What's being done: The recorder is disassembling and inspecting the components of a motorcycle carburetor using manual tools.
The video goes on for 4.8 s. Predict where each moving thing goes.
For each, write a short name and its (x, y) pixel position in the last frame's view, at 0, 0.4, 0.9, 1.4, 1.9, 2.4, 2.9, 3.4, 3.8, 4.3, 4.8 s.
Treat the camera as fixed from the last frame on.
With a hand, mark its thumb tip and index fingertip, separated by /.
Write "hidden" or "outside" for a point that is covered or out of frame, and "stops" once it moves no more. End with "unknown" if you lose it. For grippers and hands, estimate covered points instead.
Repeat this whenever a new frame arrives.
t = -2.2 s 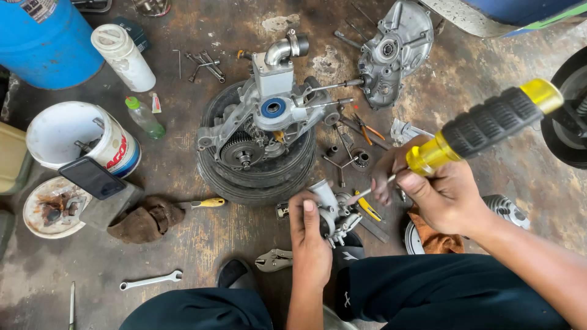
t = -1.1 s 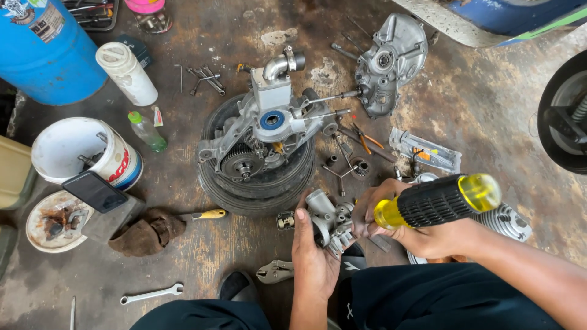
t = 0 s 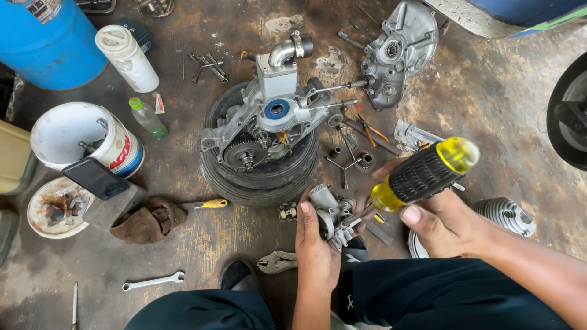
silver carburetor body: (332, 216) (329, 215) (332, 216) (326, 213) (321, 212) (317, 211) (328, 212) (322, 211) (320, 212) (308, 215) (319, 212)
black and yellow screwdriver: (394, 189) (405, 192) (403, 205) (409, 241) (401, 243) (400, 238) (401, 205) (394, 202) (396, 169) (394, 151) (414, 209)
left hand: (299, 205)/(316, 184) (293, 207)/(310, 182) (297, 206)/(313, 183) (289, 206)/(310, 184) (293, 208)/(298, 185) (293, 210)/(290, 187) (310, 209)/(305, 183) (305, 209)/(300, 182) (305, 216)/(294, 186) (300, 233)/(275, 199) (285, 210)/(292, 182)
right hand: (405, 213)/(375, 180) (404, 212)/(389, 185) (397, 229)/(386, 195) (396, 252)/(384, 223) (384, 252)/(389, 217) (382, 255)/(381, 230) (380, 225)/(399, 188) (383, 224)/(380, 193) (382, 184)/(374, 186) (382, 149)/(380, 158) (396, 230)/(393, 195)

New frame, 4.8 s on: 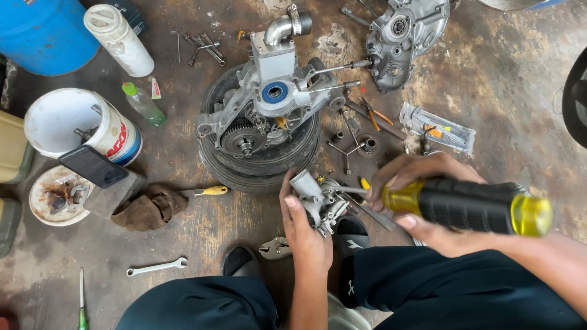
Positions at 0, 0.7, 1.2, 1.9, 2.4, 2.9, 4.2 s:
silver carburetor body: (321, 202) (326, 207) (331, 207) (336, 211) (332, 206) (321, 203) (313, 195)
black and yellow screwdriver: (418, 199) (427, 173) (423, 196) (422, 204) (421, 207) (415, 224) (451, 144)
left hand: (285, 200)/(294, 172) (292, 198)/(325, 185) (295, 194)/(334, 183) (305, 190)/(342, 185) (299, 191)/(326, 181) (286, 198)/(307, 174) (294, 200)/(289, 168)
right hand: (399, 221)/(396, 184) (404, 202)/(408, 168) (407, 224)/(403, 197) (410, 230)/(406, 209) (405, 229)/(406, 203) (396, 238)/(397, 213) (426, 163)/(432, 132)

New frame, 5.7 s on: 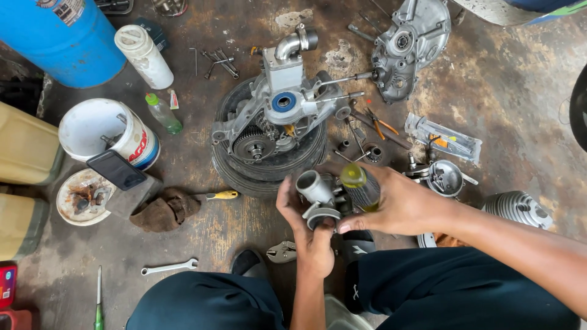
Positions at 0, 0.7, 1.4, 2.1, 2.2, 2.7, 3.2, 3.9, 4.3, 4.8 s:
silver carburetor body: (322, 199) (344, 179) (346, 183) (348, 187) (347, 187) (327, 188) (273, 191) stops
black and yellow screwdriver: (361, 190) (378, 162) (392, 166) (403, 178) (400, 179) (369, 173) (341, 168) (368, 197) (362, 189) (362, 189)
left hand: (329, 220)/(288, 177) (319, 217)/(299, 168) (330, 205)/(317, 172) (331, 210)/(326, 183) (330, 210)/(326, 183) (309, 206)/(307, 180) (259, 188)/(242, 174) (262, 186)/(247, 182) (259, 186)/(245, 180) (254, 187)/(257, 180)
right hand: (342, 233)/(336, 167) (360, 200)/(363, 143) (370, 209)/(356, 154) (377, 219)/(389, 188) (373, 218)/(385, 189) (348, 211)/(339, 168) (334, 178)/(344, 166) (335, 196)/(344, 180) (304, 213)/(306, 204) (306, 208)/(310, 209)

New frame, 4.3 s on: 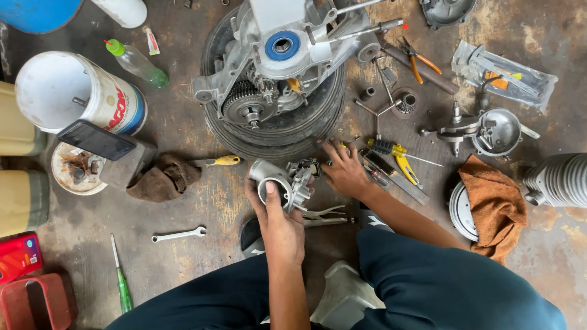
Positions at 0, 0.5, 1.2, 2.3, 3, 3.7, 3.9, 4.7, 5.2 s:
silver carburetor body: (282, 183) (284, 184) (281, 186) (319, 194) (380, 247) (392, 240) (388, 242) (387, 244) (402, 261)
small brass carburetor jet: hidden hidden hidden (434, 147) (468, 304) (438, 313) (438, 315) (447, 318) hidden
left hand: (265, 183)/(252, 167) (259, 185)/(266, 168) (253, 185)/(284, 168) (280, 192)/(323, 174) (312, 248)/(357, 210) (341, 246)/(365, 206) (339, 259)/(346, 213) (383, 283)/(348, 226) (377, 294)/(362, 234)
right hand: (327, 180)/(329, 170) (329, 175)/(334, 175) (328, 180)/(324, 168) (439, 158)/(446, 148) (509, 319)/(499, 310) (457, 327)/(456, 322) (452, 329)/(459, 328) outside/(471, 329) outside

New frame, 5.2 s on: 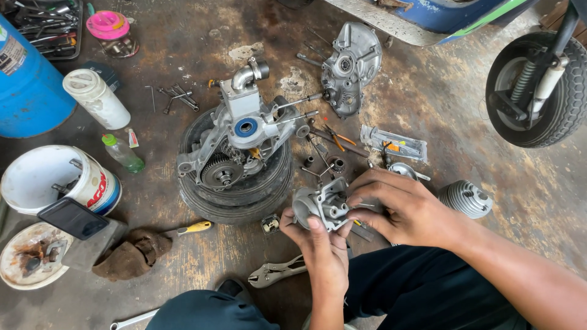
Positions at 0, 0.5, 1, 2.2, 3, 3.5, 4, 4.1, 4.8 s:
silver carburetor body: (321, 206) (328, 210) (331, 212) (293, 194) (315, 196) (325, 202) (325, 202) (319, 203) (320, 211)
left hand: (310, 221)/(298, 204) (298, 222)/(308, 200) (369, 219)/(314, 217) (309, 210)/(272, 192) (300, 216)/(289, 189) (306, 219)/(307, 192) (306, 219)/(309, 193) (311, 221)/(303, 196) (359, 216)/(312, 213)
right hand: (353, 221)/(353, 201) (351, 232)/(349, 211) (364, 203)/(356, 191) (361, 195)/(336, 191) (352, 214)/(349, 204) (347, 214)/(349, 198) (345, 215)/(346, 196) (345, 213)/(343, 200) (356, 199)/(353, 191)

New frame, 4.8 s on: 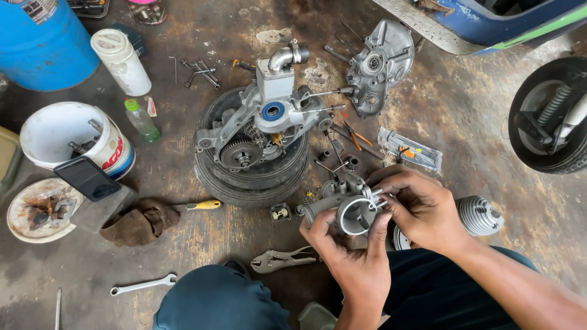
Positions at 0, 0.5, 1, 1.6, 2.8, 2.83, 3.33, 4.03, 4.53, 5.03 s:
silver carburetor body: (347, 207) (340, 200) (375, 203) (319, 190) (331, 198) (332, 198) (338, 200) (337, 199) (336, 199) (301, 199)
small brass carburetor jet: hidden hidden hidden (368, 207) (359, 206) (359, 207) (360, 209) (356, 202) (353, 204) hidden
left hand: (387, 218)/(338, 208) (344, 217)/(314, 198) (392, 231)/(384, 198) (343, 213)/(285, 186) (304, 202)/(327, 190) (305, 202)/(327, 189) (316, 204)/(327, 189) (323, 206)/(320, 189) (326, 207)/(317, 189) (283, 206)/(294, 187)
right hand: (382, 200)/(381, 192) (392, 202)/(381, 198) (383, 217)/(370, 214) (376, 213)/(371, 198) (367, 220)/(365, 208) (367, 221)/(366, 207) (363, 218)/(373, 201) (359, 210)/(368, 200) (355, 209)/(364, 199) unknown

